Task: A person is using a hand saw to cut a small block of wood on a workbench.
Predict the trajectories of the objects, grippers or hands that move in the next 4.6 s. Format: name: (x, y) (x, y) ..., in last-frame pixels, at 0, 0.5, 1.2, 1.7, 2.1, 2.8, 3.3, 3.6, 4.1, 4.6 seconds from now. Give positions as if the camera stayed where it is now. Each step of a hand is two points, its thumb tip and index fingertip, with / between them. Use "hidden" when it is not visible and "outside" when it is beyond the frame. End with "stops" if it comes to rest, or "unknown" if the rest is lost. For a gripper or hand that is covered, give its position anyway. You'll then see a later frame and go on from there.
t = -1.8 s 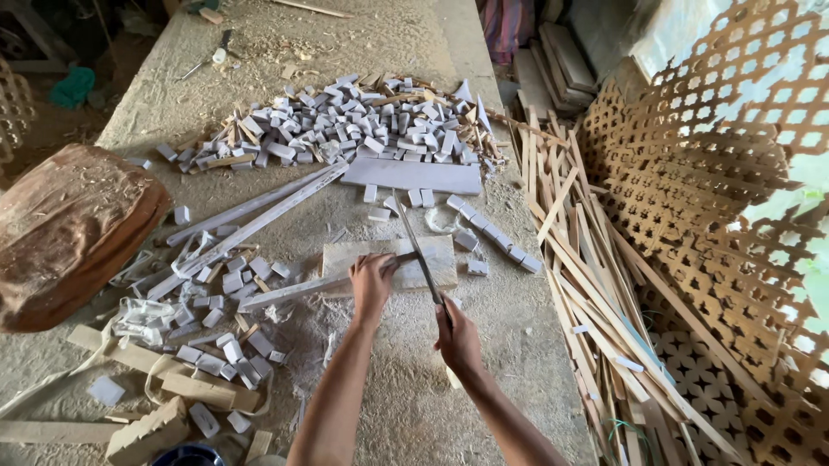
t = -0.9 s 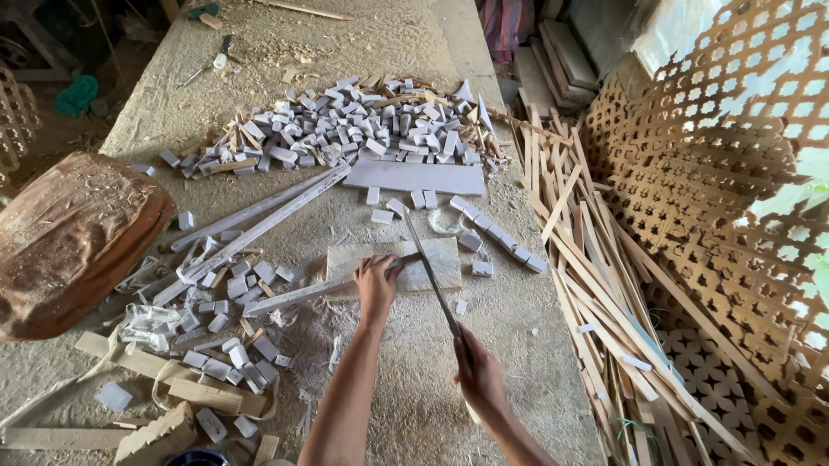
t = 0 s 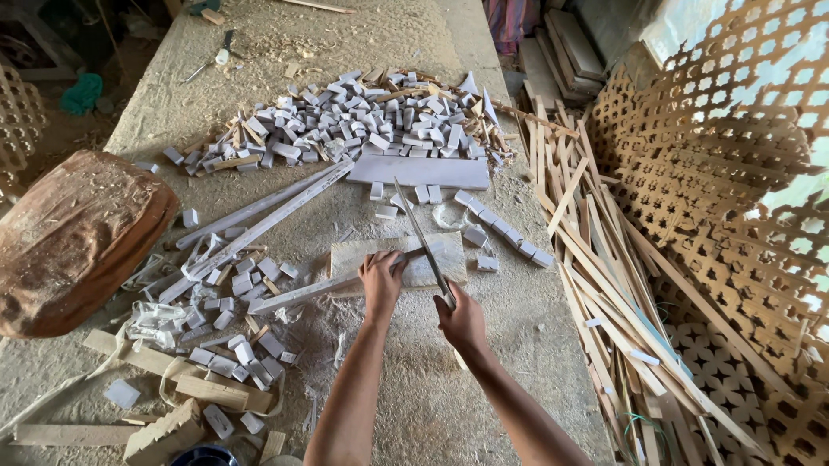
hand saw: (433, 264) (434, 267) (433, 264) (433, 265) (430, 262) (436, 271) (448, 302) (446, 296) (432, 266) (429, 258)
right hand: (437, 300)/(441, 279) (438, 313)/(441, 288) (438, 306)/(443, 282) (437, 306)/(443, 283) (435, 306)/(440, 283) (442, 313)/(448, 290) (456, 348)/(460, 323) (454, 339)/(457, 316) (438, 309)/(444, 286) (434, 302)/(439, 278)

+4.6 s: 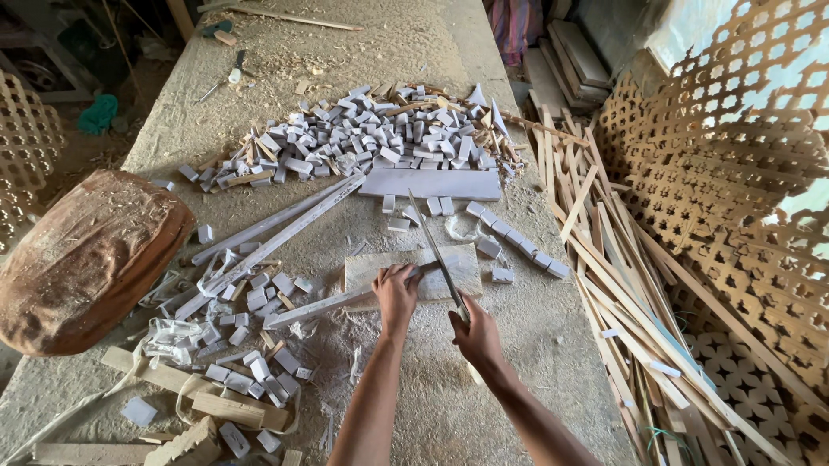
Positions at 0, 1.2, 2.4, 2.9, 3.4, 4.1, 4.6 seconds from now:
hand saw: (444, 272) (468, 320) (444, 273) (449, 285) (449, 281) (445, 274) (466, 317)
right hand: (451, 316)/(456, 292) (477, 366)/(481, 341) (453, 318)/(456, 295) (455, 326)/(464, 302) (455, 323)/(464, 299) (453, 319)/(456, 294) (476, 364)/(478, 339)

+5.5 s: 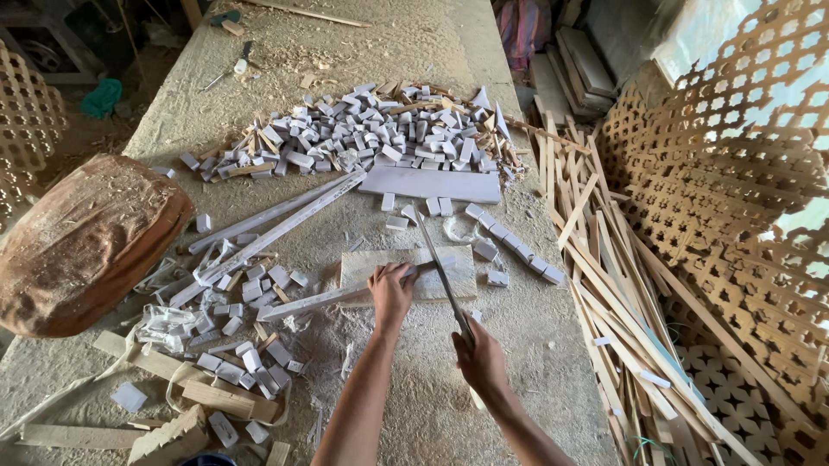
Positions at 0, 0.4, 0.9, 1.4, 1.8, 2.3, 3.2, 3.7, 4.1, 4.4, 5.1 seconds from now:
hand saw: (449, 295) (441, 275) (453, 301) (466, 322) (477, 330) (469, 329) (451, 299) (447, 285) (457, 310) (464, 323) (456, 306)
left hand: (416, 275)/(412, 264) (415, 274)/(413, 269) (417, 273)/(410, 263) (418, 274)/(412, 263) (420, 287)/(417, 282) (424, 281)/(420, 268) stops
right hand: (456, 337)/(463, 312) (447, 318)/(452, 296) (459, 341)/(464, 316) (476, 369)/(479, 342) (490, 379)/(497, 349) (478, 378)/(480, 354) (455, 336)/(462, 315) (451, 329)/(454, 308) (462, 352)/(465, 328) (470, 371)/(471, 349) (462, 346)/(463, 326)

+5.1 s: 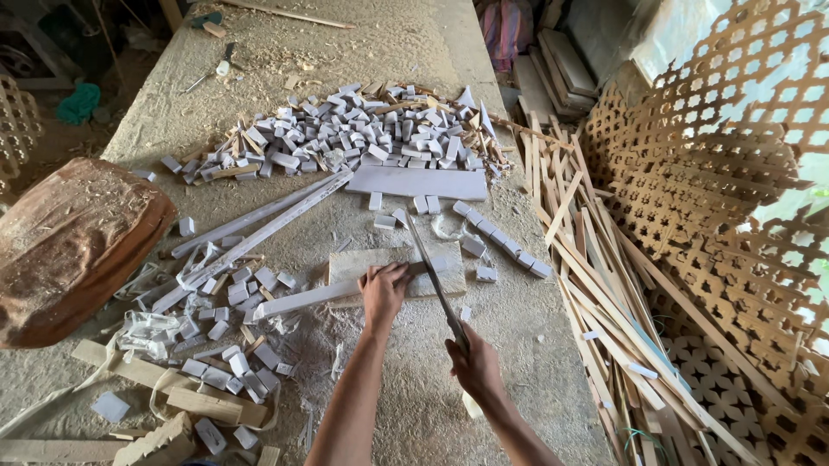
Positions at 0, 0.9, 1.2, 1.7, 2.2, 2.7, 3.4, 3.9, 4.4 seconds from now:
hand saw: (444, 303) (451, 317) (458, 331) (458, 329) (444, 301) (437, 287) (462, 336) stops
right hand: (451, 343)/(452, 323) (457, 361)/(459, 338) (464, 375)/(463, 353) (463, 370)/(467, 344) (450, 338)/(455, 319) (442, 329)/(451, 307) (468, 381)/(468, 355) (466, 380)/(464, 356) (469, 377)/(470, 351)

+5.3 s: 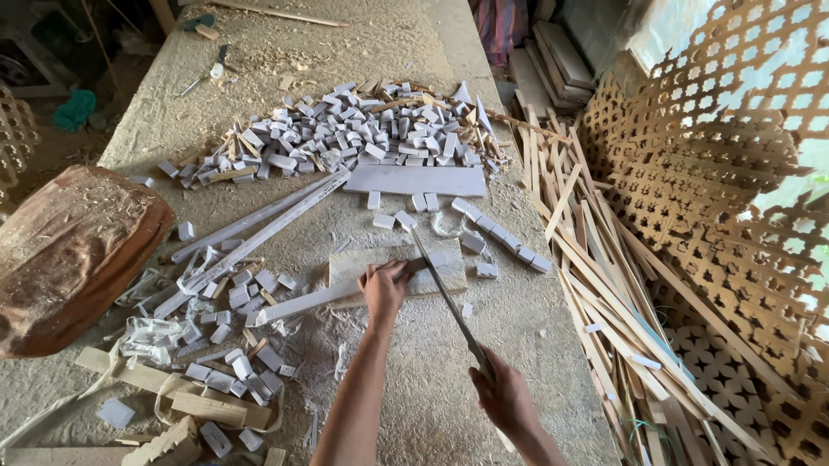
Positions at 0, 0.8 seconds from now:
right hand: (475, 372)/(474, 350) (465, 359)/(464, 336)

